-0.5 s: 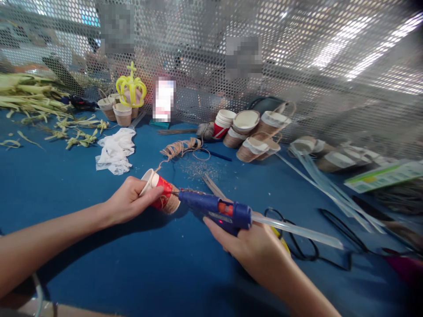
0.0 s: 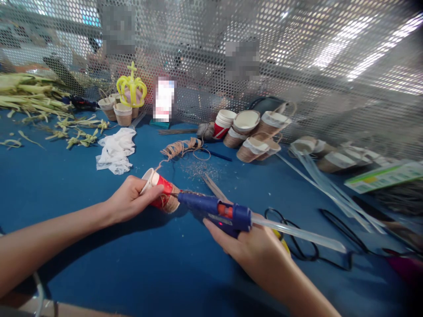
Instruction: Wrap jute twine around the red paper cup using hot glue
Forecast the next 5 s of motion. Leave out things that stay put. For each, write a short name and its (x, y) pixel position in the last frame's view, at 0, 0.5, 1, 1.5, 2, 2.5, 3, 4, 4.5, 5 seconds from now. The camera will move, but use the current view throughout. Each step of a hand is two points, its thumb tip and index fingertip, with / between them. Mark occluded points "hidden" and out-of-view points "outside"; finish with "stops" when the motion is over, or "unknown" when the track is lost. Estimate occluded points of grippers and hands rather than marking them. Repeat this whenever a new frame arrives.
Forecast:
red paper cup partly wrapped in twine: (162, 192) (162, 190) (162, 190) (162, 190) (162, 191) (162, 195) (165, 208) (168, 216) stops
blue hot glue gun: (217, 210) (214, 215) (210, 221) (210, 221) (229, 190) (236, 175) (237, 181) stops
left hand: (163, 188)/(170, 200) (163, 185)/(167, 200) (163, 183)/(170, 197) (163, 181)/(169, 196) (161, 184)/(160, 199) (161, 188)/(149, 206) (166, 206)/(146, 219) (173, 211)/(173, 217) (170, 214)/(167, 224) (167, 219)/(145, 233)
right hand: (213, 225)/(205, 222) (208, 219)/(204, 226) (212, 225)/(202, 233) (212, 225)/(211, 238) (211, 203)/(231, 228) (230, 177)/(237, 188) (164, 188)/(158, 206) (195, 178)/(192, 184) (189, 183)/(187, 189) (182, 188)/(181, 196)

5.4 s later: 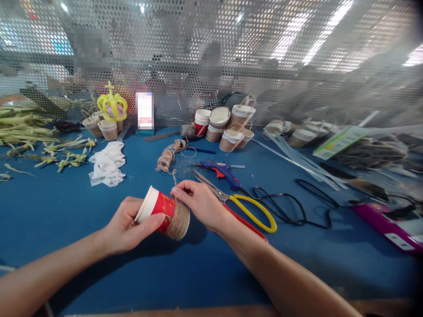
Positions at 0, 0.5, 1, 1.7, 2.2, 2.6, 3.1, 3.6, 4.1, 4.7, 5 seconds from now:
red paper cup partly wrapped in twine: (164, 213) (158, 201) (157, 192) (164, 192) (157, 194) (163, 204) (159, 204) (155, 196) (154, 190) stops
blue hot glue gun: (222, 171) (222, 171) (222, 171) (222, 171) (222, 171) (222, 171) (222, 171) (221, 169) (227, 163) (203, 195) (201, 197)
left hand: (162, 215)/(144, 232) (156, 192)/(161, 202) (158, 188)/(167, 189) (164, 208)/(171, 207) (159, 185)/(161, 185) (166, 197)/(166, 197) (161, 186)/(159, 201) (158, 185)/(157, 194) (155, 174)/(155, 184) (156, 175)/(158, 188) (156, 176)/(158, 188)
right hand: (171, 189)/(172, 197) (179, 175)/(170, 192) (166, 195)/(171, 180) (180, 178)/(181, 190) (172, 192)/(178, 198) (175, 180)/(163, 182) (147, 166)/(139, 176) (219, 173)/(232, 177) (222, 169)/(227, 173) (199, 200)/(195, 206) (197, 204)/(191, 206)

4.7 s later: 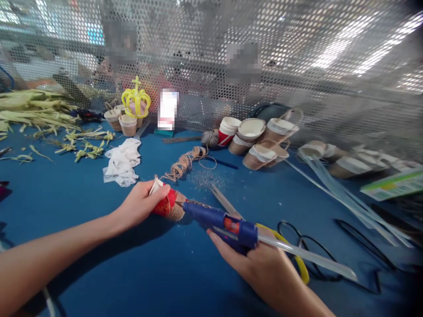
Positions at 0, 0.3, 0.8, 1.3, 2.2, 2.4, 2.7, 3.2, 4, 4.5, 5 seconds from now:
blue hot glue gun: (223, 224) (220, 225) (219, 227) (219, 230) (220, 228) (218, 231) (217, 234) (216, 237) (217, 236) (222, 229) (224, 225)
right hand: (217, 228)/(211, 234) (215, 231)/(207, 232) (215, 234)/(206, 228) (213, 239)/(207, 232) (214, 236)/(207, 230) (211, 237)/(207, 234) (212, 243)/(204, 234) (213, 247)/(205, 238) (213, 245)/(207, 239) (217, 236)/(210, 238) (220, 231)/(212, 236)

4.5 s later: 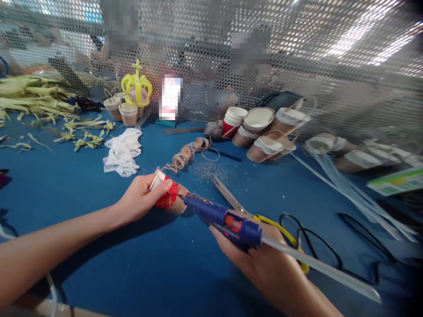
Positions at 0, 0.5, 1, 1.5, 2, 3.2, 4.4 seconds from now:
blue hot glue gun: (225, 219) (227, 216) (227, 211) (229, 208) (227, 218) (226, 219) (227, 209)
left hand: (173, 181)/(176, 192) (174, 184)/(180, 192) (172, 191)/(172, 199) (173, 192)/(174, 198) (174, 185)/(180, 193) (173, 186)/(182, 193) (172, 191)/(173, 199)
right hand: (220, 227)/(212, 228) (223, 221)/(214, 227) (223, 221)/(216, 221) (219, 218)/(223, 221) (222, 225)/(217, 233) (223, 228)/(217, 234) (215, 219)/(221, 225)

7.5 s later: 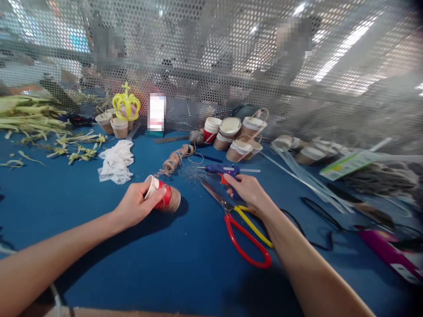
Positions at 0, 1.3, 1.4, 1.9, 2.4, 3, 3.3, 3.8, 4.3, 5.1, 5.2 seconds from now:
red paper cup partly wrapped in twine: (163, 195) (169, 206) (171, 211) (168, 208) (168, 212) (170, 213) (171, 213) (171, 213) (171, 213) (163, 198) (160, 193)
left hand: (164, 189)/(160, 200) (170, 208)/(158, 220) (172, 214)/(159, 224) (172, 195)/(167, 202) (175, 196)/(167, 205) (173, 202)/(168, 209) (174, 205)/(171, 209) (172, 208)/(169, 212) (170, 211)/(168, 217) (166, 187)/(164, 189) (163, 179)/(161, 185)
right hand: (223, 175)/(227, 185) (178, 168)/(169, 194) (171, 172)/(162, 198) (192, 165)/(190, 173) (191, 166)/(191, 174) (187, 170)/(187, 179) (185, 173)/(185, 181) (183, 175)/(183, 183) (179, 179)/(180, 188) (182, 172)/(179, 187) (181, 174)/(177, 178)

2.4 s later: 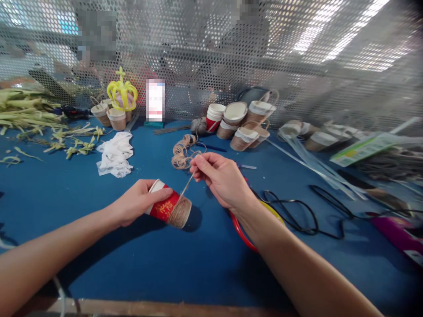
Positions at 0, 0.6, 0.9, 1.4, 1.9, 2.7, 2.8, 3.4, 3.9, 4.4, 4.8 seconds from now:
red paper cup partly wrapped in twine: (170, 205) (173, 206) (173, 206) (173, 206) (173, 206) (164, 191) (161, 186) (164, 183) (163, 186) (167, 193) (169, 200)
left hand: (177, 189)/(170, 198) (176, 195)/(170, 201) (176, 198)/(173, 202) (175, 201)/(172, 205) (173, 204)/(170, 211) (167, 180)/(165, 182) (164, 171)/(162, 177) (162, 168)/(167, 173) (165, 171)/(170, 178) (171, 179)/(176, 185) (174, 188)/(174, 193)
right hand: (194, 156)/(193, 164) (189, 161)/(189, 170) (187, 164)/(187, 172) (185, 167)/(185, 175) (181, 171)/(182, 180) (185, 163)/(182, 179) (183, 165)/(179, 170) (168, 191)/(174, 171) (170, 201)/(180, 168) (173, 212)/(181, 183) (168, 223)/(170, 184)

